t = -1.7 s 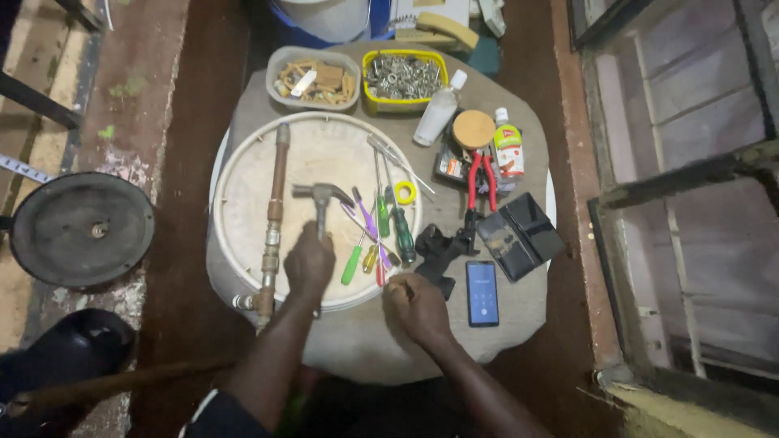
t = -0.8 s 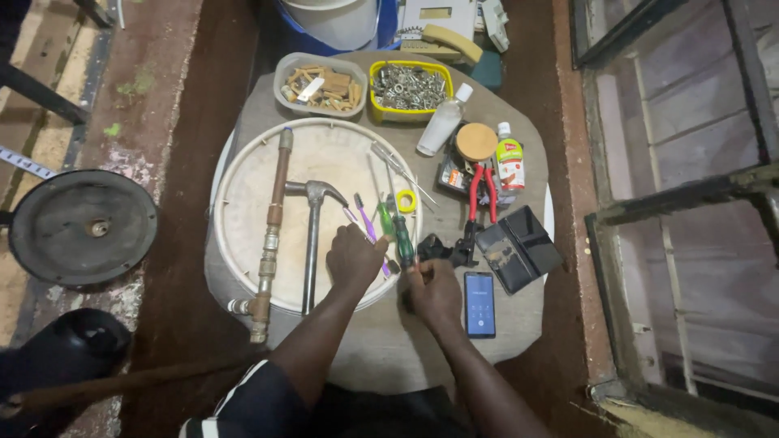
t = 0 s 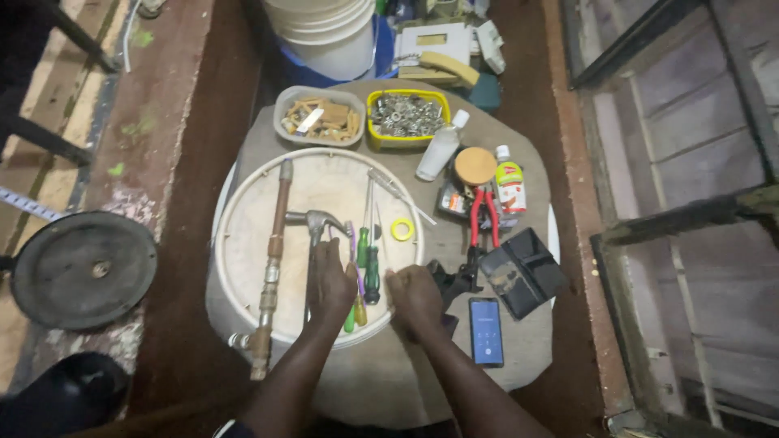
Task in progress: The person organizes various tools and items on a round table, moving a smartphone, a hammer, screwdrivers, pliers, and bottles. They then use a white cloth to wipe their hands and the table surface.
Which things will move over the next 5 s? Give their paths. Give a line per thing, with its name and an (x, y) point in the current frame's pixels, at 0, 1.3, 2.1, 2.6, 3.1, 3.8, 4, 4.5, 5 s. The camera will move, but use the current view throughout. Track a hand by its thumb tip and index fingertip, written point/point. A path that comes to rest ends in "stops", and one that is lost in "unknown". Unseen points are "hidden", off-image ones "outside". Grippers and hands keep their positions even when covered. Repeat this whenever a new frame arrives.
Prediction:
metal claw hammer: (313, 258) (313, 258) (320, 241) (318, 247) (318, 214) (317, 224) stops
light green screwdriver: (349, 316) hidden hidden (336, 274) stops
yellow-handled screwdriver: (359, 303) (351, 278) (350, 266) stops
purple toothbrush: (357, 263) (360, 239) stops
long metal tweezers: (400, 196) (382, 214) stops
left hand: (351, 268)/(339, 243) (346, 305)/(351, 273) (358, 289)/(343, 265) (328, 292)/(323, 263) (312, 251)/(325, 221) (363, 289)/(354, 251) (368, 272)/(364, 244) (360, 274)/(364, 256) (357, 307)/(359, 291)
right hand: (394, 270)/(395, 287) (400, 248)/(406, 257) (398, 245)/(398, 254) (392, 275)/(388, 278) (383, 336)/(381, 334) (377, 332)/(376, 322) (398, 345)/(392, 341) (405, 342)/(401, 337) (440, 307)/(435, 301)

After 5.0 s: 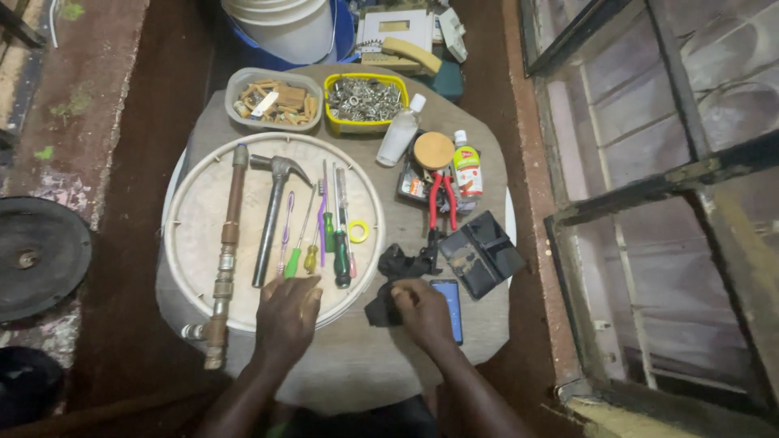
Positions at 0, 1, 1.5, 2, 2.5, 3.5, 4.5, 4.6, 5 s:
clear bottle with white cap: (398, 135) (403, 131) (381, 156) (365, 182) (344, 228) (392, 266) (354, 293) (354, 302) (361, 305)
small bottle with green and red label: (467, 168) (467, 168) (467, 168) (465, 174) (466, 167) (395, 218) (395, 233) (396, 241) (402, 244)
left hand: (314, 292)/(317, 277) (412, 115)/(411, 89) (388, 141)/(382, 125) (366, 169)/(347, 157) (341, 217)/(319, 204) (392, 204)/(365, 168) (384, 227)/(357, 205) (380, 234)/(354, 215) (384, 244)/(358, 221)
right hand: (399, 290)/(395, 285) (477, 207)/(477, 202) (470, 190)/(479, 188) (464, 190)/(474, 192) (462, 193)/(471, 191) (408, 234)/(393, 215) (484, 176)/(476, 176) (477, 167)/(478, 176) (474, 156)/(474, 163)

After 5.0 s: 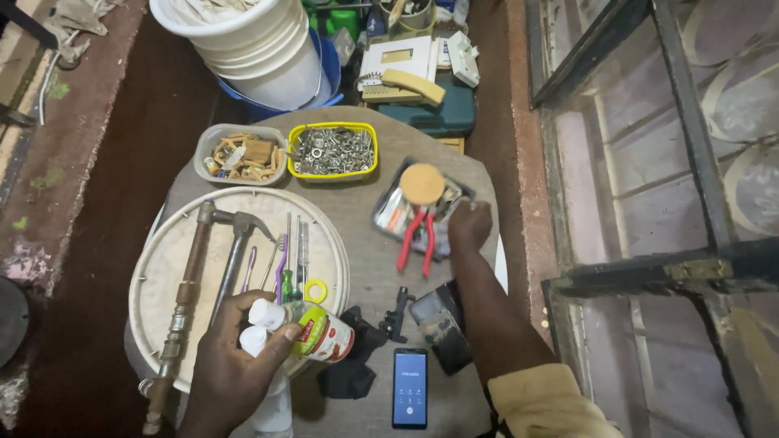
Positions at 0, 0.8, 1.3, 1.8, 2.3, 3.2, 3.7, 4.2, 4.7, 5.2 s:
clear bottle with white cap: (270, 395) (247, 367) (186, 377) (140, 398) (78, 425) (157, 414) (235, 417) (206, 411) (220, 404) (241, 388)
small bottle with green and red label: (314, 332) (274, 300) (205, 308) (158, 326) (90, 349) (202, 338) (307, 356) (341, 271) (357, 221) (350, 210)
black tray of parts with round tan piece: (421, 208) (435, 191) stops
red-handled pliers: (419, 234) (418, 206) (450, 222) (395, 236) (238, 365) (223, 366) stops
pale white cloth: (446, 231) (446, 231) (446, 231) (446, 231) (446, 231) (446, 231) (446, 231) (446, 231) (446, 231) (455, 208)
left hand: (291, 333)/(270, 303) (259, 308)/(227, 287) (191, 311)/(159, 299) (143, 328)/(113, 319) (83, 348)/(36, 344) (192, 354)/(178, 328) (291, 371)/(278, 329) (227, 344)/(215, 327) (226, 347)/(218, 331) (244, 334)/(240, 324)
right hand: (468, 198)/(472, 205) (402, 215)/(424, 202) (454, 230)/(454, 233) (396, 250)/(409, 231) (245, 378)/(251, 368) (310, 387)/(316, 376) (310, 369)/(329, 340) (335, 297)/(361, 280) (349, 229)/(362, 224) (443, 220)/(467, 199)

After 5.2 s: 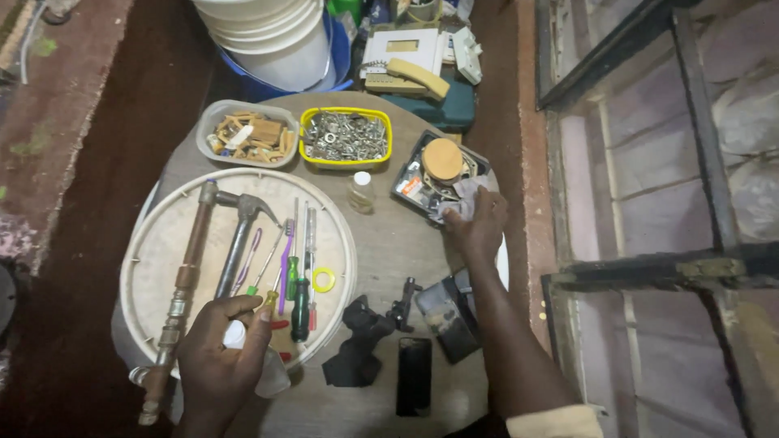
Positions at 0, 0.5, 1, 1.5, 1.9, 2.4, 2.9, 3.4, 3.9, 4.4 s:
rusty metal pipe with fittings: (183, 291) (183, 291) (183, 291) (183, 291) (183, 291) (183, 291) (183, 291) (177, 294) (159, 294) (185, 268)
clear bottle with white cap: (263, 369) (282, 348) (399, 272) (398, 215) stops
pale white cloth: (465, 198) (487, 238) (442, 272) (389, 313) (338, 352) (285, 427) outside outside (358, 427) (369, 418)
left hand: (262, 315)/(257, 304) (284, 291)/(282, 284) (430, 281)/(411, 240) (322, 367)/(312, 325) (339, 380)/(331, 343) (279, 402)/(288, 409) (253, 404)/outside (195, 309)/(186, 307) (182, 307)/(170, 307) (208, 283)/(194, 279)
right hand: (450, 210)/(473, 191) (502, 244)/(499, 238) (390, 284)/(397, 290) (389, 226)/(395, 215) (346, 334)/(351, 303) (293, 409)/(301, 382) (302, 401)/(310, 418) (331, 404)/(347, 431) (365, 393)/(382, 426) (376, 384)/(397, 416)

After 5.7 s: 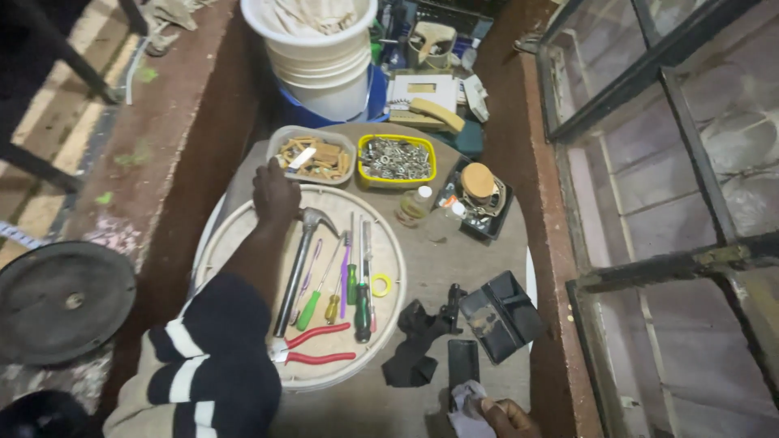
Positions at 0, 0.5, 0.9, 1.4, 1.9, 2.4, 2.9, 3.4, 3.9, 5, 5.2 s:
pale white cloth: (469, 411) (451, 397) (430, 391) (402, 382) (318, 375) (347, 386) (354, 403) (373, 415) outside outside outside
left hand: (287, 185)/(277, 165) (307, 175)/(289, 169) (308, 196)/(285, 162) (403, 380)/(411, 364) (314, 358)/(320, 369) (342, 372)/(343, 381) (363, 412)/(357, 387) (359, 423)/(370, 423) (362, 409)/(362, 421) (338, 415)/(332, 437) (283, 380)/(277, 369)
right hand: (484, 398)/(498, 425) (468, 392)/(484, 412) unknown

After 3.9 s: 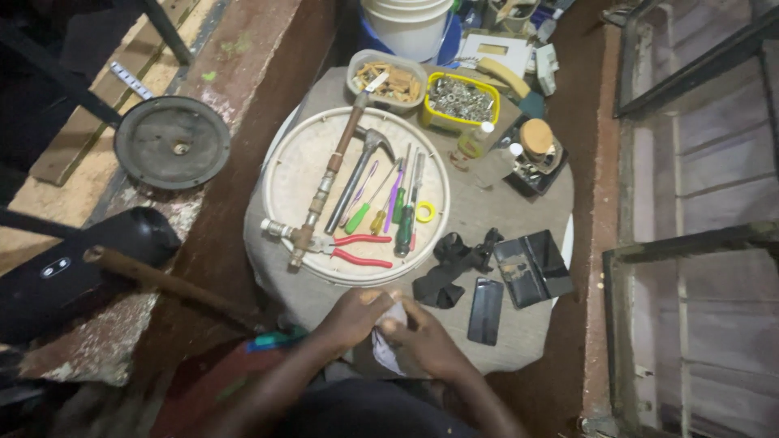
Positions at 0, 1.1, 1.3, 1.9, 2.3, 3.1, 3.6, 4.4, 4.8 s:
pale white cloth: (388, 337) (407, 339) (417, 340) (424, 331) (421, 328) (396, 303) (381, 290) (390, 290) (403, 314)
left hand: (397, 292)/(393, 304) (373, 296)/(364, 313) (328, 263)/(323, 254) (299, 246)/(290, 237) (326, 245)/(325, 233) (399, 289)/(404, 294) (394, 283)/(395, 284) (384, 250)/(384, 255) (396, 320)/(388, 316)
right hand: (388, 316)/(384, 295) (405, 310)/(401, 315) (416, 308)/(414, 319) (424, 300)/(442, 301) (420, 298)/(425, 302) (407, 306)/(403, 283) (393, 303)/(403, 314) (419, 294)/(427, 281) (446, 285)/(441, 285)

